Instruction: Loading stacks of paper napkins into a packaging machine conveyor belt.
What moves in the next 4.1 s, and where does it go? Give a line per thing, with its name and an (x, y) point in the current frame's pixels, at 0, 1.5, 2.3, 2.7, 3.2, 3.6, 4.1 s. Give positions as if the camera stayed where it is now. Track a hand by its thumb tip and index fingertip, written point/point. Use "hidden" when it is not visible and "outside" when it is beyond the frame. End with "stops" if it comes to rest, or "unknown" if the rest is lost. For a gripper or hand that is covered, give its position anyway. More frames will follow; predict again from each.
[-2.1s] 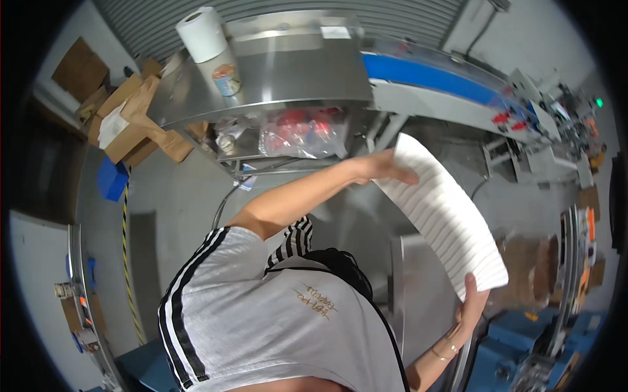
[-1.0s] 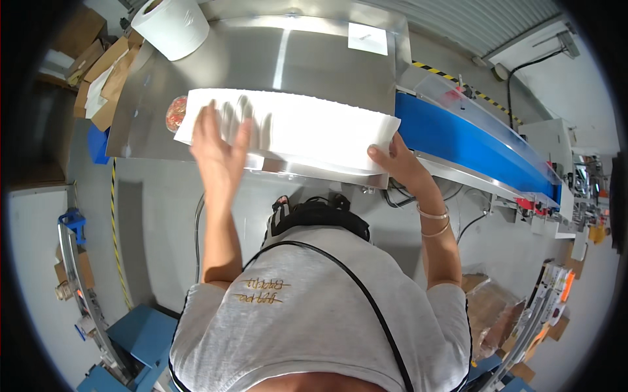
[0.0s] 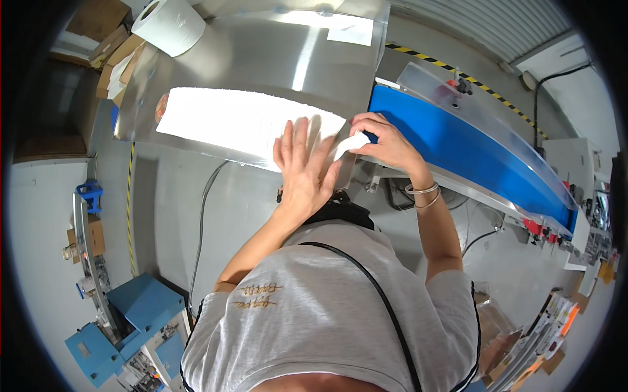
long stack of white napkins: (250, 122) (241, 121) (234, 120) (234, 122) (230, 119) stops
small white napkin bundle: (350, 144) (532, 193) (532, 193) hidden hidden hidden hidden
small white napkin bundle: hidden (332, 141) (540, 197) stops
small white napkin bundle: hidden hidden (332, 133) (428, 131) (482, 162) stops
small white napkin bundle: hidden hidden hidden hidden (350, 125) (542, 191) (542, 191)
small white napkin bundle: hidden hidden hidden hidden hidden (274, 119) (374, 115)
left hand: (329, 163)/(331, 138) (315, 155)/(317, 139) (304, 148)/(295, 129) (298, 144)/(295, 132) (292, 142)/(282, 122) (290, 142)/(290, 129) (278, 139)/(274, 123)
right hand: (355, 146)/(354, 128) (346, 142)/(343, 119) (360, 123)/(363, 114) (425, 123)/(445, 115) (377, 110)/(379, 110) (370, 124)/(378, 98) (394, 108)/(400, 114)

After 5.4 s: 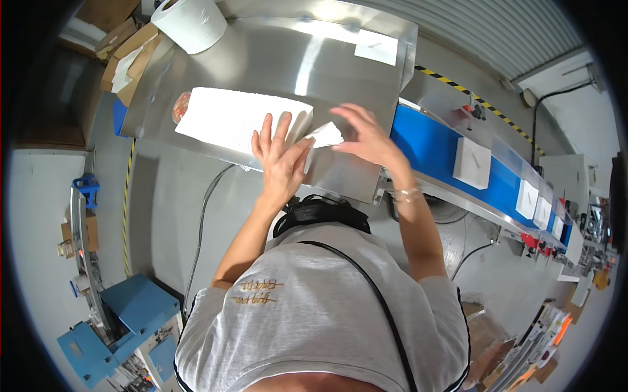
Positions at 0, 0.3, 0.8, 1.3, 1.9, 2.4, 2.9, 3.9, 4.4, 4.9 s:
long stack of white napkins: (243, 121) (244, 122) (238, 119) (240, 118) (234, 116) (230, 117) (232, 118) (226, 115) stops
small white napkin bundle: (324, 135) (376, 136) (526, 201) (526, 201) (526, 201) (526, 201) (526, 201) hidden hidden hidden
small white napkin bundle: hidden hidden (293, 127) (419, 135) (472, 164) (472, 164) (472, 164) (472, 164) hidden hidden
small white napkin bundle: hidden hidden hidden hidden (296, 128) (429, 136) (516, 198) (516, 198) (516, 198) hidden
small white napkin bundle: hidden hidden hidden hidden hidden (195, 113) (333, 126) (477, 182) stops
small white napkin bundle: hidden hidden hidden hidden hidden hidden hidden (370, 129) (445, 149) (445, 149)
small white napkin bundle: hidden hidden hidden hidden hidden hidden hidden hidden (248, 120) (406, 134)
left hand: (305, 152)/(309, 138) (293, 145)/(284, 127) (297, 148)/(298, 134) (283, 140)/(280, 125) (280, 139)/(268, 120) (276, 140)/(278, 128) (266, 137)/(260, 119) (254, 134)/(251, 118) (260, 137)/(263, 123) (249, 131)/(247, 116)
right hand: (342, 144)/(342, 114) (392, 127)/(393, 123) (341, 141)/(339, 114) (430, 131)/(436, 135) (333, 126)/(333, 115) (406, 131)/(425, 115) (362, 123)/(364, 116) (392, 126)/(390, 121) (311, 130)/(311, 101) (425, 132)/(431, 132)

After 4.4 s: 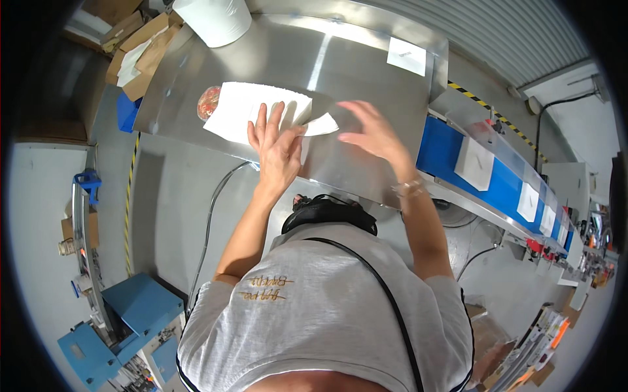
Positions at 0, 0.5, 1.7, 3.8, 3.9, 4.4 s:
long stack of white napkins: (257, 113) (260, 112) (249, 108) (246, 106) (250, 101) (249, 107)
small white napkin bundle: (320, 125) (436, 145) (515, 195) hidden hidden hidden
small white napkin bundle: hidden hidden hidden (274, 113) (280, 112) (452, 145)
left hand: (298, 140)/(303, 126) (285, 132)/(285, 117) (277, 131)/(281, 118) (264, 129)/(269, 118) (269, 126)/(265, 108) (246, 122)/(248, 108)
right hand: (348, 136)/(348, 106) (449, 142)/(453, 142) (401, 129)/(415, 110) (313, 128)/(315, 100) (292, 123)/(294, 103) (456, 144)/(472, 143)

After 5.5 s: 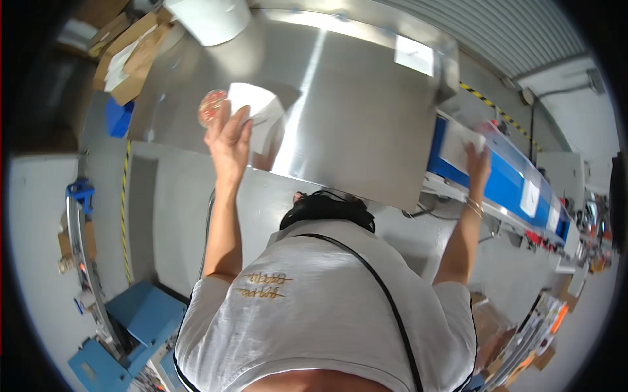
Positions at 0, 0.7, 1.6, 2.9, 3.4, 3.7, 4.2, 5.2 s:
long stack of white napkins: (253, 113) (248, 100) (384, 149) (413, 144) (451, 175) (480, 173) (520, 196) (520, 196)
small white napkin bundle: (461, 145) (518, 191) hidden hidden hidden hidden hidden hidden
small white napkin bundle: hidden (279, 115) (520, 188) (575, 228) (575, 228) hidden hidden hidden
small white napkin bundle: hidden hidden hidden (517, 187) (546, 208) (546, 208) (546, 208) hidden
left hand: (250, 122)/(247, 108) (249, 128)/(227, 108) (377, 172)/(384, 155) (399, 157)/(417, 149) (458, 166)/(461, 153) (447, 171)/(448, 151) (414, 163)/(418, 160) (394, 200)/(421, 188)
right hand: (467, 148)/(481, 144) (298, 111)/(300, 95) (504, 168)/(519, 169) (511, 176)/(526, 176) (482, 172)/(470, 164) (501, 175)/(496, 172) (484, 227)/(488, 233) (332, 244)/(332, 243)

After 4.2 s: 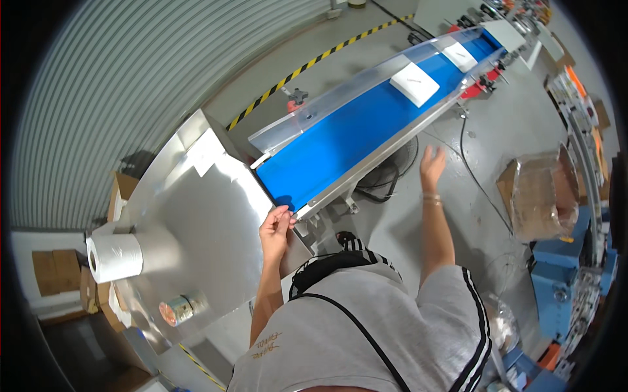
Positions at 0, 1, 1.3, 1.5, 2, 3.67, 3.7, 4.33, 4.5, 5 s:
left hand: (286, 214)/(287, 207) (314, 243)/(312, 222) (319, 234)/(306, 208) (381, 278)/(381, 256) (442, 345)/(454, 329) (491, 379)/(501, 375) (491, 378)/(501, 375) (495, 375)/(502, 368) (496, 371)/(504, 365) (481, 357)/(482, 352)
right hand: (422, 149)/(433, 146) (343, 291)/(345, 288) (350, 314)/(352, 312) (364, 339)/(363, 337) (354, 375)/(351, 372) (363, 381)/(360, 377) (367, 380)/(364, 378) (406, 377)/(402, 375) (405, 379)/(401, 378) (389, 382)/(386, 380)

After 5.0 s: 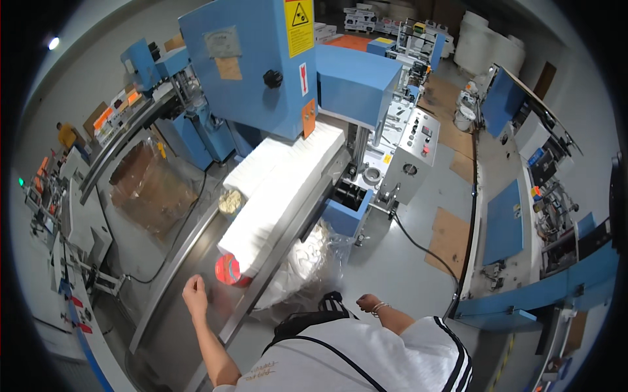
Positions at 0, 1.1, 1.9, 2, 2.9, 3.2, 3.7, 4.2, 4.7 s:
red can: (231, 270) (231, 270) (231, 270) (231, 270) (231, 270) (229, 273) (194, 267) stops
left hand: (199, 278)/(198, 275) (219, 285)/(219, 282) (216, 286)/(220, 284) (218, 288)/(221, 286) (225, 288)/(210, 272) (246, 278)/(225, 261) (203, 284)/(188, 280) (207, 295)/(202, 292) (265, 269)/(232, 257)
right hand: (357, 303)/(357, 305) (346, 314)/(351, 314) (334, 300)/(338, 299) (330, 298)/(334, 297) (236, 284)/(228, 267) (248, 270)/(239, 260) (250, 268)/(236, 257) (254, 260)/(240, 250) (251, 275)/(241, 260)

